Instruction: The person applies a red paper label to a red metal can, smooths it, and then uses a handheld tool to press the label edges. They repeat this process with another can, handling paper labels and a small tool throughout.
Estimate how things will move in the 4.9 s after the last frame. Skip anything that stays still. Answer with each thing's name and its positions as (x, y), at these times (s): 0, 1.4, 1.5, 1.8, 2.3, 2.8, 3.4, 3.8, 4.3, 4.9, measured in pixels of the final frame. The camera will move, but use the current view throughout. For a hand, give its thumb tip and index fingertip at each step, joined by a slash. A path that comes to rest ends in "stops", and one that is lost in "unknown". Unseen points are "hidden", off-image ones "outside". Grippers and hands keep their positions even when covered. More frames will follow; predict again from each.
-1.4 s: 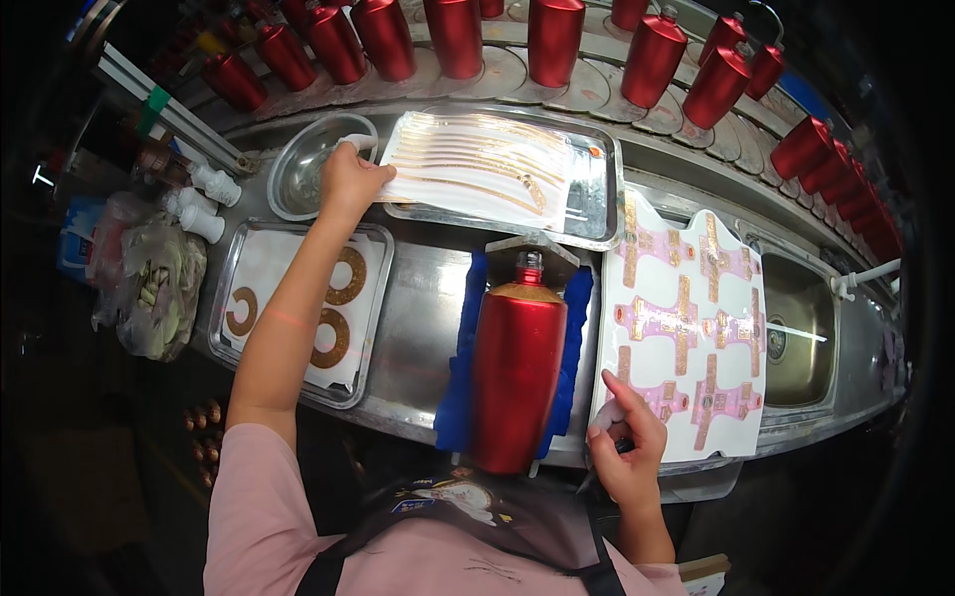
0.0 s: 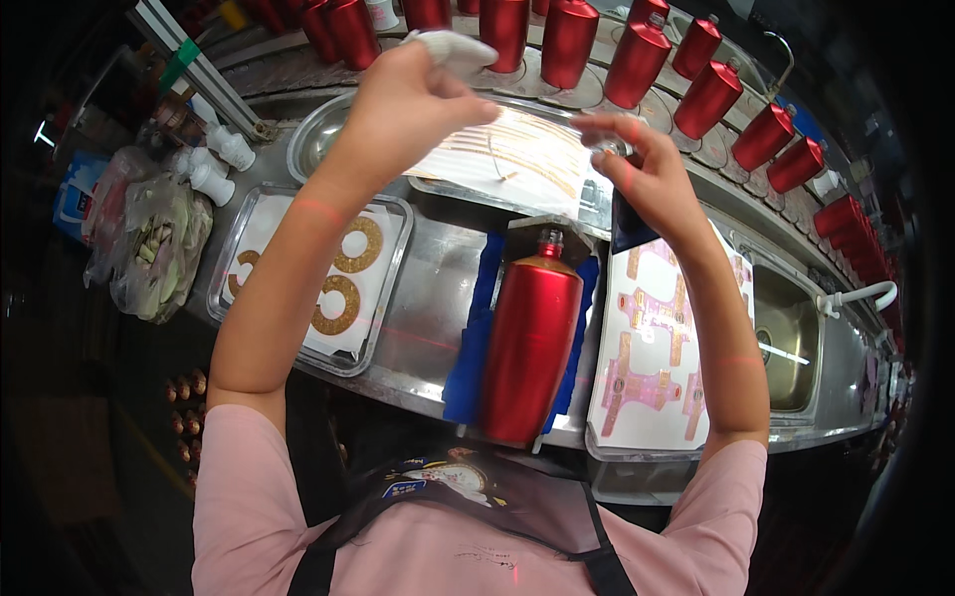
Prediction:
thin gold label strip: (497, 156) (534, 381) (535, 382) stops
dark flat scraper card: (630, 226) (565, 466) stops
left hand: (487, 113)/(482, 67) (485, 389)/(471, 328) (494, 393)/(486, 325) (494, 391)/(478, 312) (498, 391)/(479, 313) (502, 395)/(480, 315) (498, 387)/(481, 317) unknown
right hand: (603, 165)/(576, 128) (553, 406)/(560, 414) (553, 407)/(560, 415) (552, 412)/(558, 418) (557, 412)/(564, 421) stops

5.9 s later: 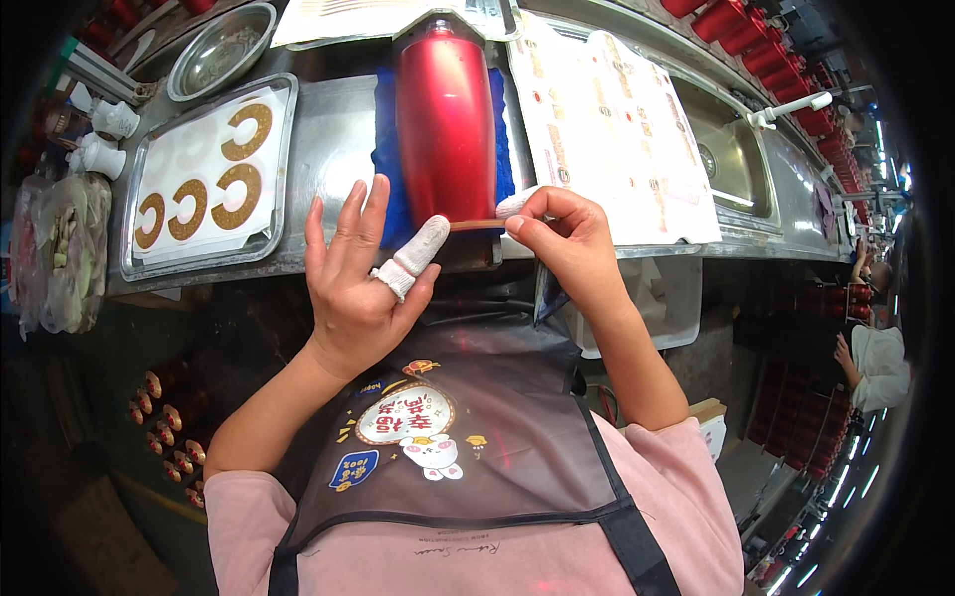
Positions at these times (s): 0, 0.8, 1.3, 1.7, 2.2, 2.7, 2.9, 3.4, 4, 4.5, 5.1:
thin gold label strip: (475, 225) (473, 228) (455, 226) (455, 221) (463, 219) (465, 225) (468, 226) (474, 224) (469, 225) (465, 229) (476, 226)
dark flat scraper card: (548, 294) (547, 306) (512, 297) (502, 294) (494, 294) (525, 302) (548, 302) (555, 302) (545, 292) (556, 308) (547, 294)
left hand: (422, 268)/(437, 225) (407, 270)/(428, 228) (394, 258)/(423, 221) (398, 252)/(431, 219) (414, 245)/(448, 217) (424, 249)/(451, 209) (407, 267)/(429, 226) unknown
right hand: (507, 223)/(516, 232) (503, 233)/(514, 242) (485, 226)/(491, 233) (482, 224)/(488, 231) (476, 226)/(483, 230) (489, 230)/(495, 235) (506, 232)/(511, 239) (517, 228)/(524, 236) (505, 222)/(510, 231) (511, 234)/(521, 240) (508, 226)/(515, 232)

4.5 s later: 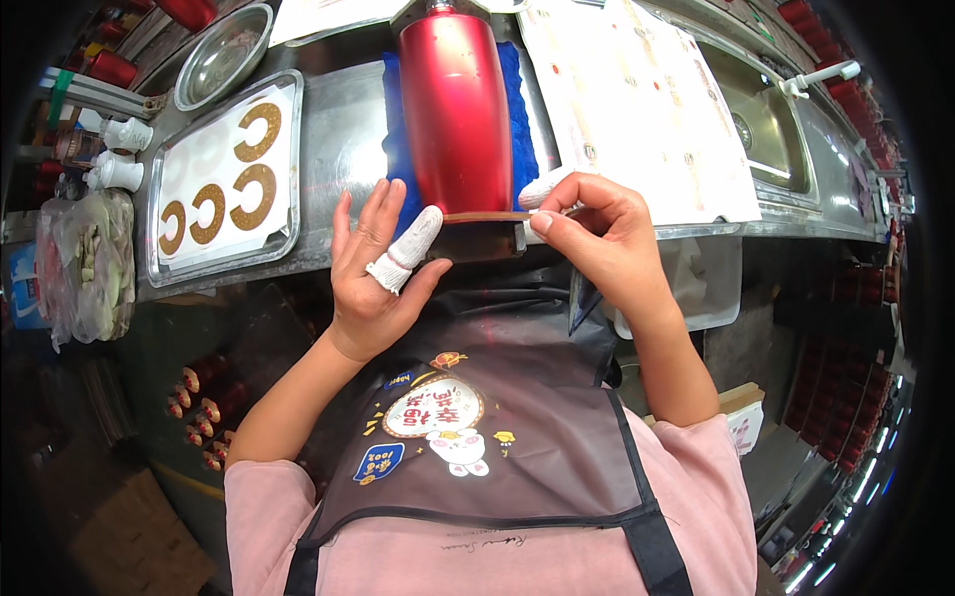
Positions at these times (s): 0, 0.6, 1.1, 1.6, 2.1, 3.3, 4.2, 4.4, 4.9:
dark flat scraper card: (583, 299) (575, 283) (570, 293) (583, 288) (564, 286) (576, 282) (584, 285) (583, 281) (569, 287)
left hand: (439, 259)/(437, 210) (451, 242)/(478, 206) (456, 228)/(446, 162) (439, 252)/(460, 216) (476, 213)/(472, 144) (485, 218)/(496, 172) (442, 251)/(460, 214) (451, 244)/(481, 213) (459, 230)/(441, 160)

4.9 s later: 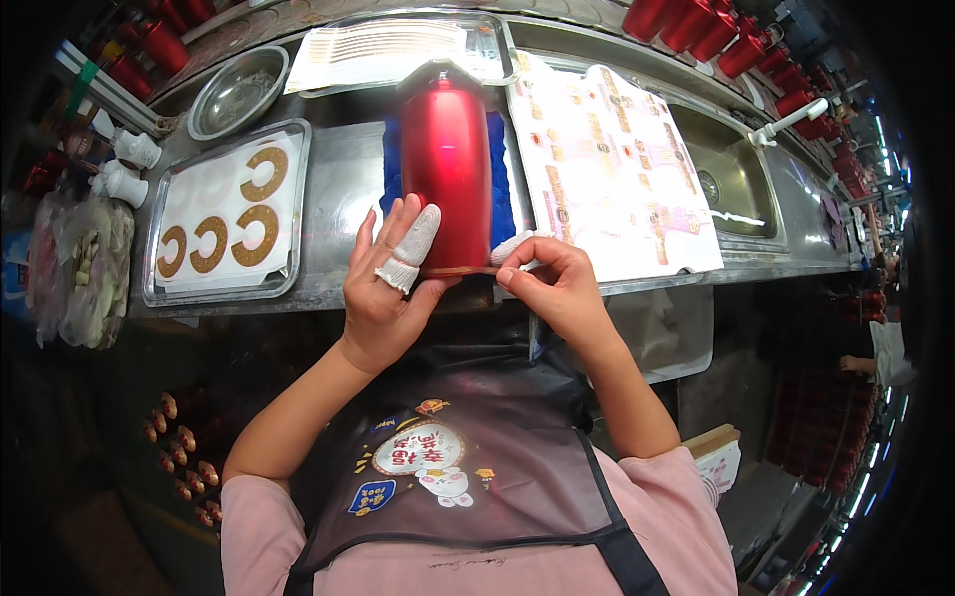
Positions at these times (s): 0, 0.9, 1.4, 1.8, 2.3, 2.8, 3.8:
dark flat scraper card: (540, 335) (543, 330) (556, 345) (558, 351) (556, 337) (552, 335) (556, 348)
left hand: (444, 283)/(433, 220) (462, 273)/(482, 234) (425, 309)/(426, 266) (417, 308)/(422, 270) (426, 301)/(445, 270) (428, 299)/(454, 270) (423, 309)/(428, 269)
right hand: (499, 275)/(506, 276) (502, 270)/(507, 273) (515, 279)/(523, 282) (520, 281)/(528, 285) (516, 273)/(524, 277) (515, 269)/(521, 274) (519, 279)/(527, 283)

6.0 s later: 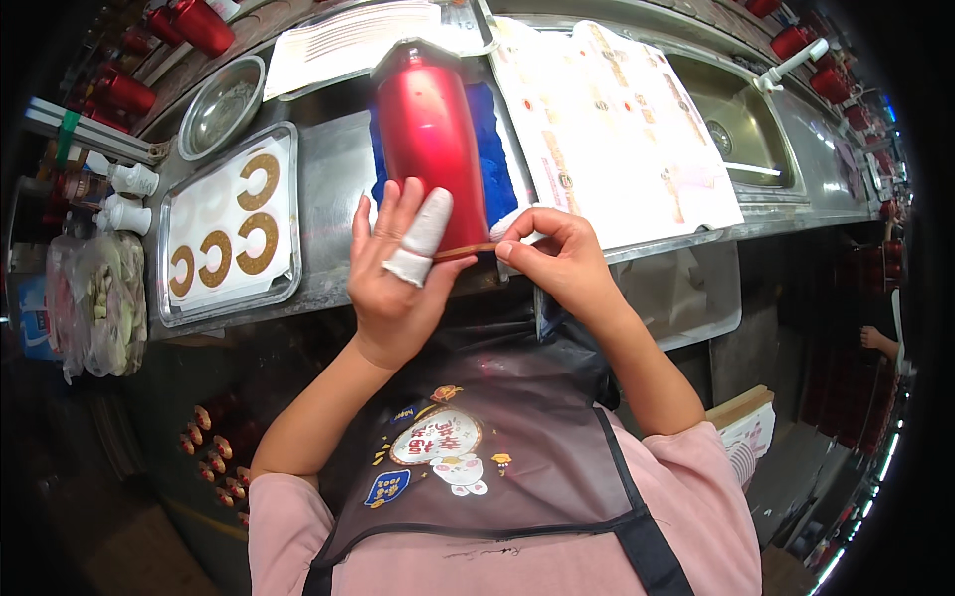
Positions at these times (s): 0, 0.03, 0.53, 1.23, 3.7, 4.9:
dark flat scraper card: (548, 314) (546, 315) (562, 315) (544, 308) (555, 350) (499, 353)
left hand: (456, 258)/(452, 202) (453, 261)/(439, 200) (427, 290)/(428, 253) (451, 255)/(451, 205) (351, 250)/(360, 271) (425, 261)/(376, 184)
right hand: (499, 248)/(506, 252) (499, 249)/(506, 252) (514, 249)/(522, 253) (499, 248)/(506, 251) (527, 271)/(571, 177) (480, 292)/(503, 208)

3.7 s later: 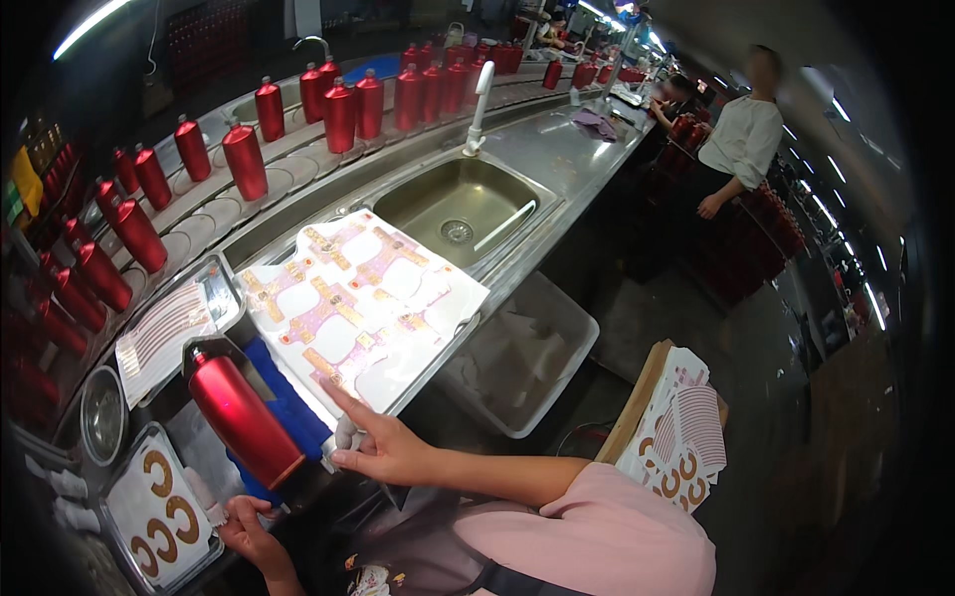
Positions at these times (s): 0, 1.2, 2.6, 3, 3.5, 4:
dark flat scraper card: (395, 493) (366, 517) (336, 512) (338, 507) (341, 508) hidden
left hand: (238, 500)/(253, 511) (288, 484)/(226, 450) (279, 479)/(236, 446) (281, 478)/(232, 446) (282, 478)/(229, 445) (304, 476)/(235, 448)
right hand: (340, 458)/(326, 381) (328, 486)/(304, 426) (289, 468)/(289, 418) (297, 463)/(292, 420) (296, 464)/(292, 420) (336, 490)/(303, 469)

